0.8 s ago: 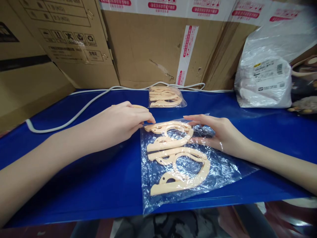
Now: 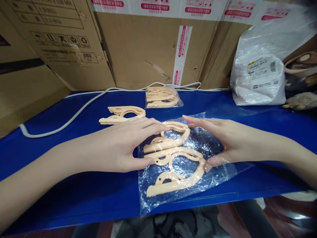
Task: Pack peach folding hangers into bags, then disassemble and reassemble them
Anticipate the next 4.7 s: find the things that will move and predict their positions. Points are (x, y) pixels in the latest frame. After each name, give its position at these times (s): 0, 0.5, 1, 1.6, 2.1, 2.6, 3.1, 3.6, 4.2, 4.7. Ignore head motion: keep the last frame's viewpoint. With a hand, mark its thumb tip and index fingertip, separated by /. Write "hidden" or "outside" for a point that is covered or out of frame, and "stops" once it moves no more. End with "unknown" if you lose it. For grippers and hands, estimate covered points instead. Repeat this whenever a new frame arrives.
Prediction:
peach folding hanger: (127, 113) (127, 113) (127, 113) (127, 113) (127, 113) (126, 114) (136, 94) (181, 126) (181, 128) (179, 133)
left hand: (154, 160)/(172, 131) (152, 156)/(168, 134) (147, 159)/(169, 135) (148, 156)/(169, 127) (116, 121)/(120, 99) (114, 117)/(120, 101) (133, 106)/(130, 70) (163, 140)/(180, 99) (164, 147)/(176, 105) (168, 149)/(174, 115)
right hand: (204, 166)/(182, 116) (202, 167)/(181, 118) (202, 151)/(183, 114) (203, 157)/(183, 116) (203, 126)/(191, 107) (202, 128)/(190, 109) (202, 122)/(192, 107) (207, 133)/(215, 139) (207, 132)/(213, 139) (197, 149)/(187, 112)

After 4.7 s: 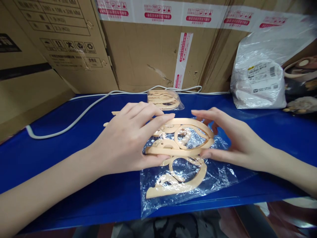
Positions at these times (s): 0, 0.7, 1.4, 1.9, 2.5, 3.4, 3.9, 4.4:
peach folding hanger: (180, 138) (217, 124) (236, 151) (223, 158) (204, 164) (183, 171) (180, 172) (178, 172)
left hand: (170, 152)/(176, 120) (160, 188)/(181, 117) (149, 193)/(166, 133) (147, 192)/(167, 134) (152, 205)/(166, 137) (147, 197)/(168, 138) (146, 194)/(171, 133) (150, 189)/(172, 132)
right hand: (198, 152)/(188, 117) (215, 140)/(213, 115) (245, 165)/(222, 142) (234, 170)/(212, 146) (231, 162)/(202, 129) (214, 172)/(183, 135) (211, 172)/(182, 134) (209, 169)/(183, 137)

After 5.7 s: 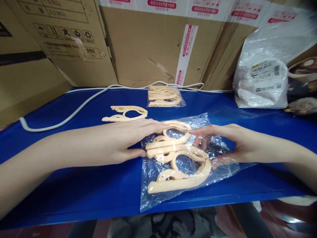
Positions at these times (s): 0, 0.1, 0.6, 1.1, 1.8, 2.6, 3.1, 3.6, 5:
peach folding hanger: (126, 114) (126, 114) (126, 114) (126, 114) (126, 114) (126, 114) (126, 114) (129, 112) (208, 118)
left hand: (150, 152)/(177, 127) (149, 152)/(176, 127) (142, 150)/(178, 127) (146, 181)/(177, 128) (144, 184)/(174, 126) (139, 125)/(150, 128) (134, 122)/(140, 104) (131, 115)/(128, 99) (184, 148)/(194, 102)
right hand: (213, 166)/(186, 136) (212, 166)/(186, 136) (212, 172)/(184, 132) (211, 172)/(184, 129) (214, 166)/(190, 120) (214, 159)/(192, 115) (211, 134)/(196, 106) (212, 132)/(198, 105) (205, 141)/(210, 92)

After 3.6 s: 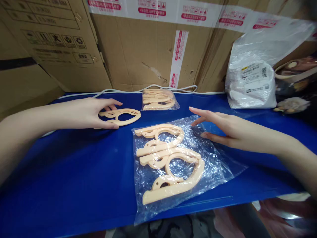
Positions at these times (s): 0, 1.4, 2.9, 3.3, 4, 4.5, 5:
clear plastic bag for hangers: (180, 165) (180, 165) (179, 166) (179, 168) (180, 168) (181, 166) (189, 163)
peach folding hanger: (120, 118) (190, 125) (180, 145) (169, 147) (162, 147) (162, 146) hidden
left hand: (123, 121)/(120, 105) (174, 154)/(180, 108) (170, 193)/(168, 127) (170, 172)/(170, 126) (169, 164)/(170, 129) (171, 166)/(181, 138) (195, 178)/(205, 144)
right hand: (203, 135)/(189, 109) (195, 145)/(195, 98) (209, 148)/(190, 106) (194, 151)/(178, 112) (189, 144)/(178, 115) (201, 116)/(192, 106) (199, 125)/(197, 124)

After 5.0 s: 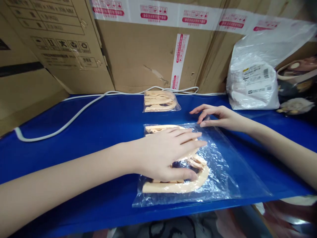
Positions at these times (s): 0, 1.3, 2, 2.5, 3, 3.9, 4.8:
clear plastic bag for hangers: (191, 164) (182, 154) (178, 154) (177, 129) (164, 81) (158, 93) (168, 92)
peach folding hanger: (178, 175) hidden (179, 168) (174, 145) hidden hidden hidden
peach folding hanger: hidden (174, 136) (173, 142) (170, 122) hidden hidden hidden
left hand: (196, 179)/(206, 145) (205, 184)/(204, 178) (203, 196)/(197, 192) (204, 171)/(196, 163) (174, 95)/(178, 95) (162, 108)/(170, 100) (166, 130)/(164, 112)
right hand: (200, 126)/(198, 125) (180, 121)/(186, 126) (176, 122)/(179, 125) (163, 100)/(181, 107) (159, 61)/(171, 69) (156, 88)/(155, 87) (170, 134)/(160, 113)

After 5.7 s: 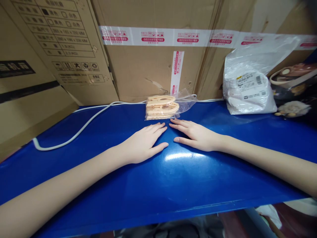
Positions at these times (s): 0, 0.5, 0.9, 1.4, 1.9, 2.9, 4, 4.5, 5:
clear plastic bag for hangers: (166, 103) (166, 103) (166, 101) (166, 100) (170, 119) (142, 102) (275, 132) (264, 132) hidden
peach folding hanger: hidden hidden hidden hidden (170, 128) (178, 169) stops
peach folding hanger: hidden hidden hidden hidden (165, 115) (171, 144) stops
right hand: (174, 141)/(168, 125) (174, 141)/(169, 127) (189, 101)/(183, 99) (168, 95)/(169, 100) (167, 107)/(163, 104) (183, 96)/(183, 109) (251, 110)/(247, 114) (251, 119)/(249, 123) (184, 105)/(177, 106)

